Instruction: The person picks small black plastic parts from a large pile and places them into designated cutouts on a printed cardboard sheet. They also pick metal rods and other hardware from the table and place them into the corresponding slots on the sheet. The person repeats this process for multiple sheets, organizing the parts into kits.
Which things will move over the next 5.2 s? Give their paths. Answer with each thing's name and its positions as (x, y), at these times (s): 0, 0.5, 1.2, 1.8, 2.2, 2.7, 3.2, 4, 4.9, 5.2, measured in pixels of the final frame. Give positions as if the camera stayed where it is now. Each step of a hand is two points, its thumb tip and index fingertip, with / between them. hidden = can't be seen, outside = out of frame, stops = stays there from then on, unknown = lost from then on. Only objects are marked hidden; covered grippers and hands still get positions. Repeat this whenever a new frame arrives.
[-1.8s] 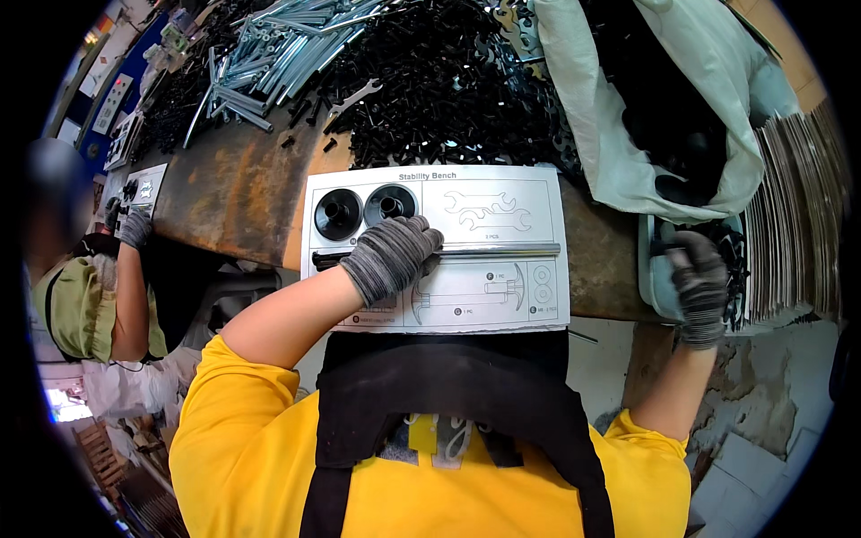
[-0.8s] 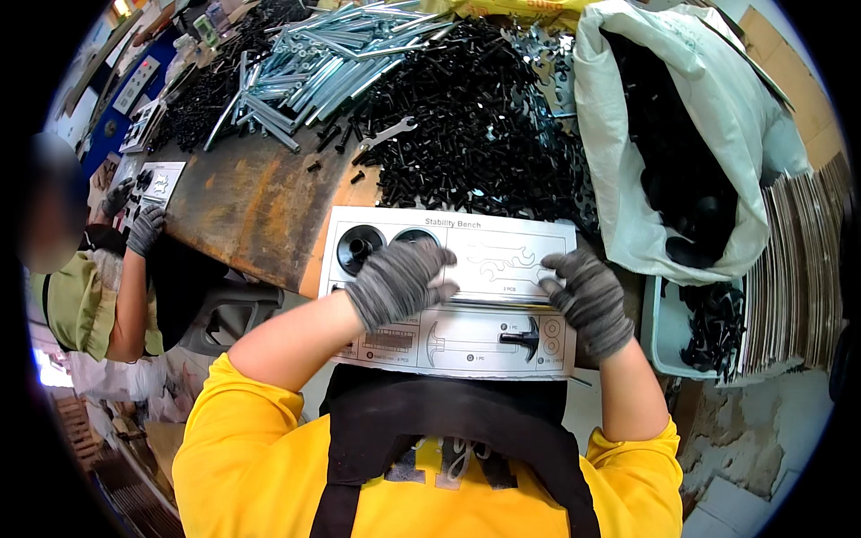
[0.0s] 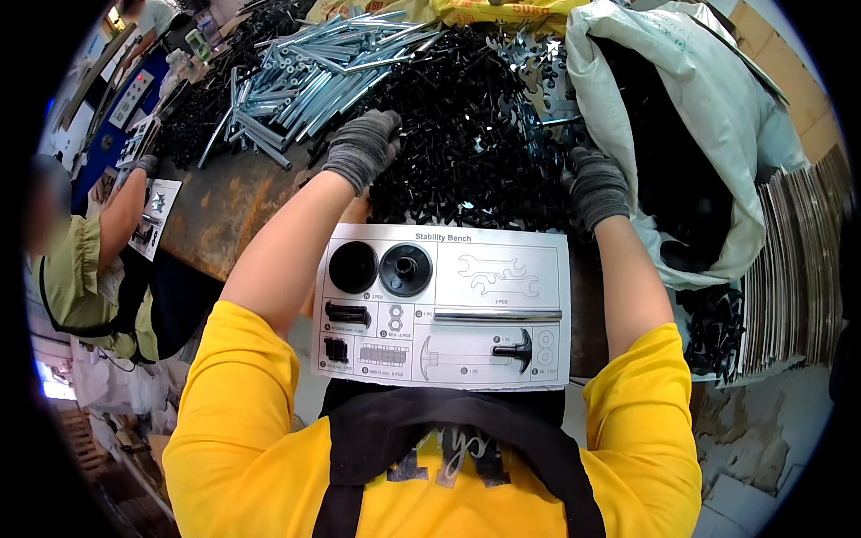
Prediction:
printed cardboard kit sheet: (441, 307) (441, 307) (441, 307) (441, 307) (441, 307) (441, 307) (437, 307) (399, 308) (271, 267) (260, 248)
flat silver wrench: (447, 212) (494, 253) (494, 263) (494, 263) (492, 264) (497, 267) (233, 227) stops
flat silver wrench: hidden hidden (540, 244) (511, 290) (492, 282) (500, 282) (230, 242) stops
left hand: (394, 142)/(394, 128) (473, 255)/(463, 247) (455, 263)/(464, 256) (453, 262)/(464, 255) (455, 264)/(462, 259) (455, 269)/(466, 257) (298, 314)/(290, 297) (286, 344)/(287, 328) (231, 313)/(245, 293) (224, 290)/(232, 275)
right hand: (568, 172)/(576, 156) (583, 188)/(590, 185) (558, 227)/(559, 224) (530, 288)/(542, 270) (512, 288)/(528, 278) (521, 288)/(535, 281) (568, 319)/(570, 299) (547, 320)/(538, 304) (341, 319)/(331, 299) (318, 333)/(307, 311)

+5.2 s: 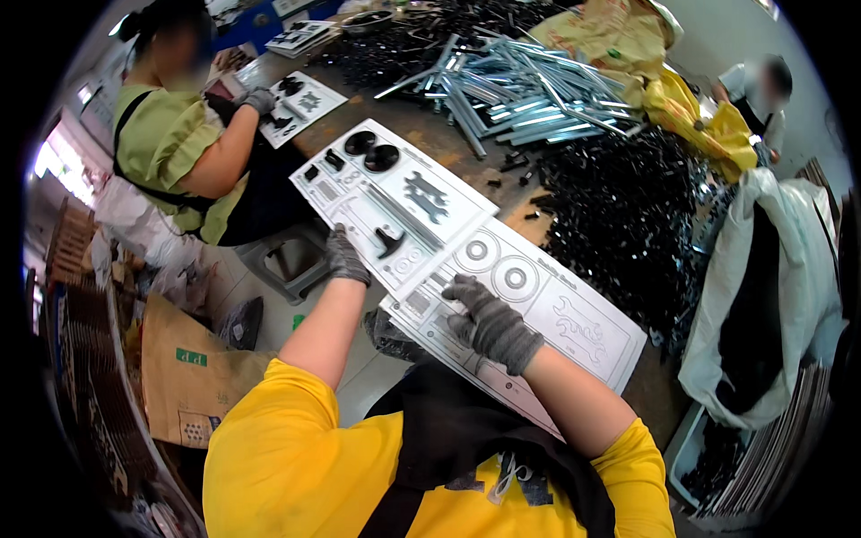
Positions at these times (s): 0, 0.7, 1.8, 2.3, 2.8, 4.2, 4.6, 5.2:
printed cardboard kit sheet: (393, 206) (363, 180) (306, 113) stops
stack of printed cardboard sheets: hidden hidden hidden (730, 336) (541, 350) (533, 340) stops
left hand: (339, 221)/(351, 213) (346, 207)/(339, 187) (460, 372)/(496, 323) (491, 372)/(516, 364) (383, 286)/(389, 276) (551, 226)/(564, 223) (542, 211)/(551, 204) (436, 319)/(454, 311)
right hand: (450, 319)/(447, 294) (772, 427)/(788, 420) unknown

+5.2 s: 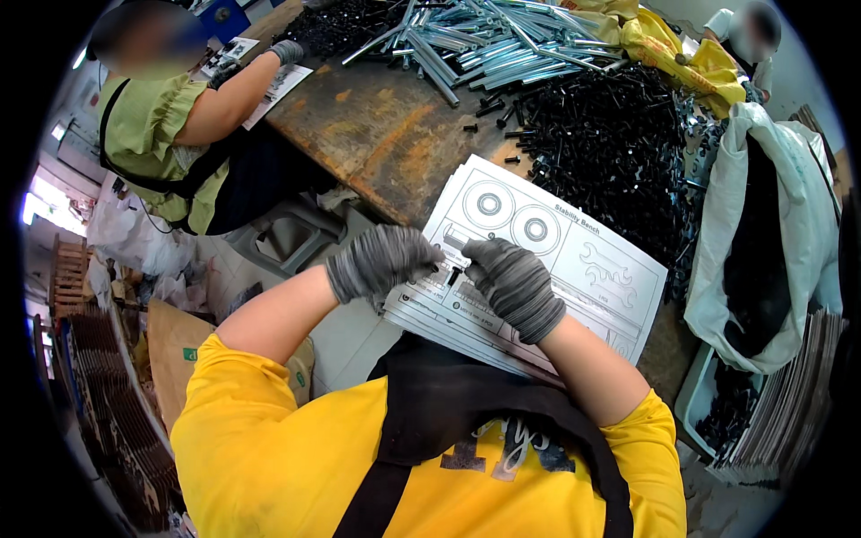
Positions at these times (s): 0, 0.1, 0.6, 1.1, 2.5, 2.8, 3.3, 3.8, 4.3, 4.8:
stack of printed cardboard sheets: (527, 282) (527, 282) (527, 282) (527, 282) (550, 306) (560, 307) stops
printed cardboard kit sheet: (534, 272) (534, 272) (534, 272) (534, 272) (557, 301) (567, 302) (566, 294) stops
bunch of short black bolts: (449, 274) (442, 273) (434, 280) (438, 274) (519, 298) (519, 298) (493, 294) (486, 292) stops
left hand: (424, 271)/(441, 261) (420, 262)/(435, 248) (431, 290)/(455, 268) (440, 297)/(454, 265) (435, 268)/(443, 240) (461, 272)/(463, 247) (476, 311)/(498, 274) (488, 276)/(498, 238) (484, 116)/(485, 106) (482, 120)/(476, 112)
right hand: (470, 273)/(468, 260) (463, 278)/(466, 267) (451, 298)/(463, 286) (461, 301)/(463, 286) (634, 381)/(649, 360) (650, 380)/(662, 359) (565, 328)/(562, 314) (540, 284)/(537, 266) (519, 137)/(523, 131) (515, 134)/(518, 122)

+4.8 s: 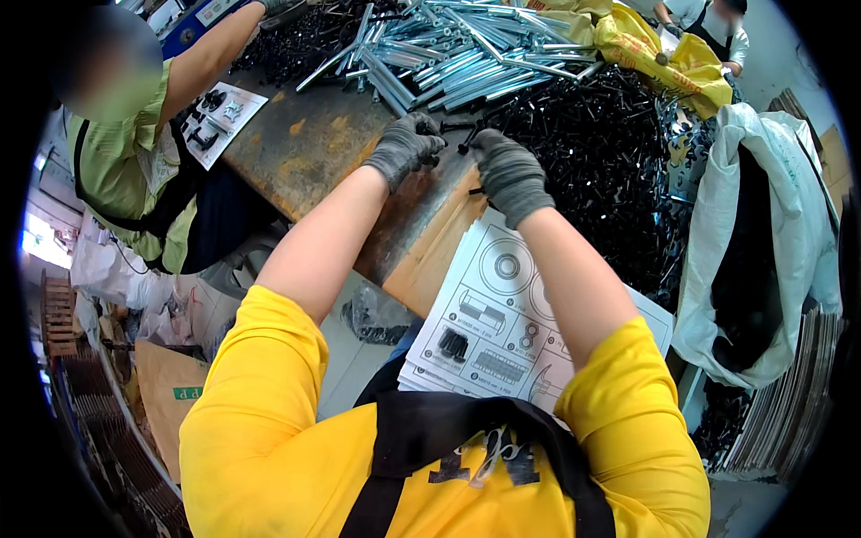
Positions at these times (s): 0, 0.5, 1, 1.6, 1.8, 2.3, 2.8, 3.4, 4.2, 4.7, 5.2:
long black bolt: hidden (457, 289) (457, 296) (473, 283) (469, 283) (484, 305) stops
long black bolt: hidden (505, 326) (501, 322) (495, 316) (491, 326) (487, 318) stops
round black plastic disc: hidden hidden hidden hidden hidden hidden hidden hidden (688, 303) (516, 256) (510, 271)
round black plastic disc: hidden hidden hidden hidden hidden hidden hidden hidden (680, 307) (578, 310) (564, 299)
left hand: (440, 145)/(434, 136) (442, 289)/(443, 277) (449, 296)/(438, 288) (450, 284)/(462, 273) (445, 283)/(455, 272) (465, 312)/(481, 298) (450, 302)/(471, 271) (443, 281)/(451, 260) (541, 279)/(564, 245) (502, 244)/(508, 223) (496, 274)/(515, 250)
right hand: (478, 159)/(481, 144) (510, 335)/(516, 327) (509, 342)/(514, 327) (506, 333)/(510, 312) (510, 343)/(510, 328) (507, 326)/(511, 310) (673, 288)/(681, 272) (722, 269)/(724, 253) (696, 290)/(690, 263) (575, 303)/(563, 282) (764, 309)/(774, 290)

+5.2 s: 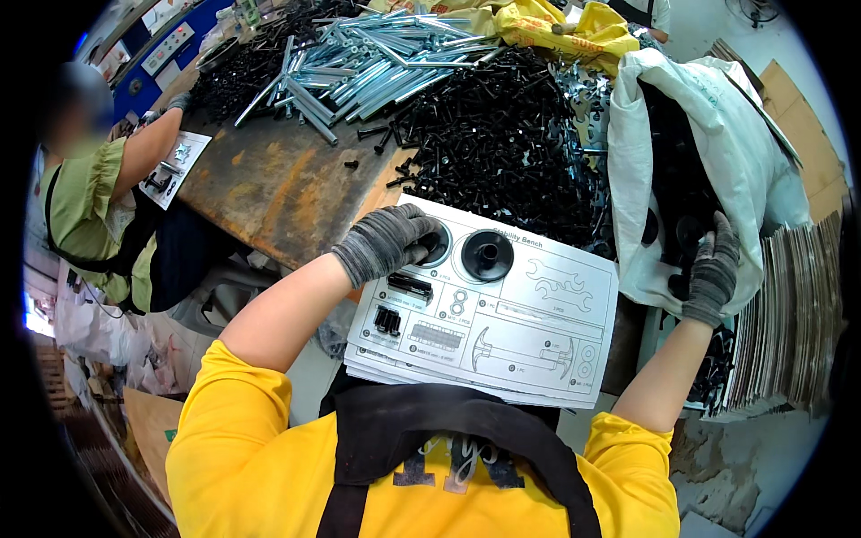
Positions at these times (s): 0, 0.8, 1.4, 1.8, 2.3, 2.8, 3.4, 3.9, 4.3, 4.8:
flat silver wrench: hidden hidden hidden (564, 150) (551, 223) (551, 268) (555, 276) stops
flat silver wrench: hidden hidden hidden (559, 165) (567, 261) (556, 293) stops
left hand: (421, 252)/(435, 228) (425, 233)/(422, 202) (432, 228)/(432, 206) (513, 189)/(515, 166) (524, 227)/(519, 224) (516, 268)/(520, 260) (519, 248)/(523, 228) (359, 124)/(347, 114) (360, 117)/(342, 115) (502, 303)/(489, 291)
right hand: (710, 232)/(716, 211) (549, 185)/(556, 163) (574, 115)/(590, 110) (585, 142)/(579, 142) (587, 249)/(580, 242) (571, 308)/(581, 295) (590, 311)/(598, 293) (686, 352)/(689, 344) (676, 341)/(687, 329) (671, 320)/(684, 309)

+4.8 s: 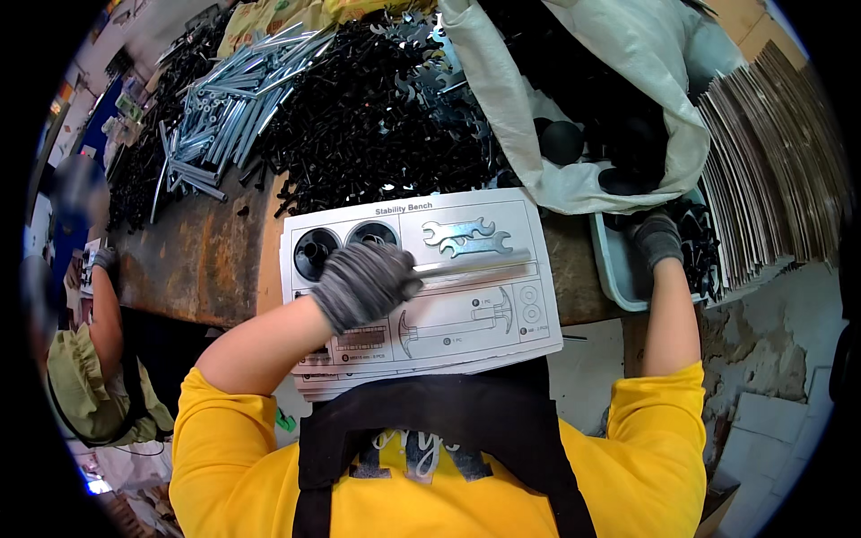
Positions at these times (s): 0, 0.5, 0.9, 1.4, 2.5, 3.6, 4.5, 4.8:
printed cardboard kit sheet: (421, 285) (421, 285) (421, 285) (417, 283) (276, 300) (199, 295) (108, 296) (108, 296)
round black plastic disc: hidden hidden hidden hidden hidden hidden (334, 250) (323, 266)
left hand: (414, 281)/(399, 273) (410, 294)/(410, 274) (342, 273)/(339, 255) (295, 357)/(280, 327) (225, 360)/(235, 333) (221, 349)/(217, 341) (328, 250)/(333, 225) (305, 255)/(301, 233)
right hand: (631, 218)/(642, 202) (588, 282)/(585, 267) (494, 317)/(496, 303) (550, 265)/(548, 243) (360, 294)/(348, 278) (556, 163)/(543, 125) (371, 292)/(353, 278) (388, 287)/(361, 261)

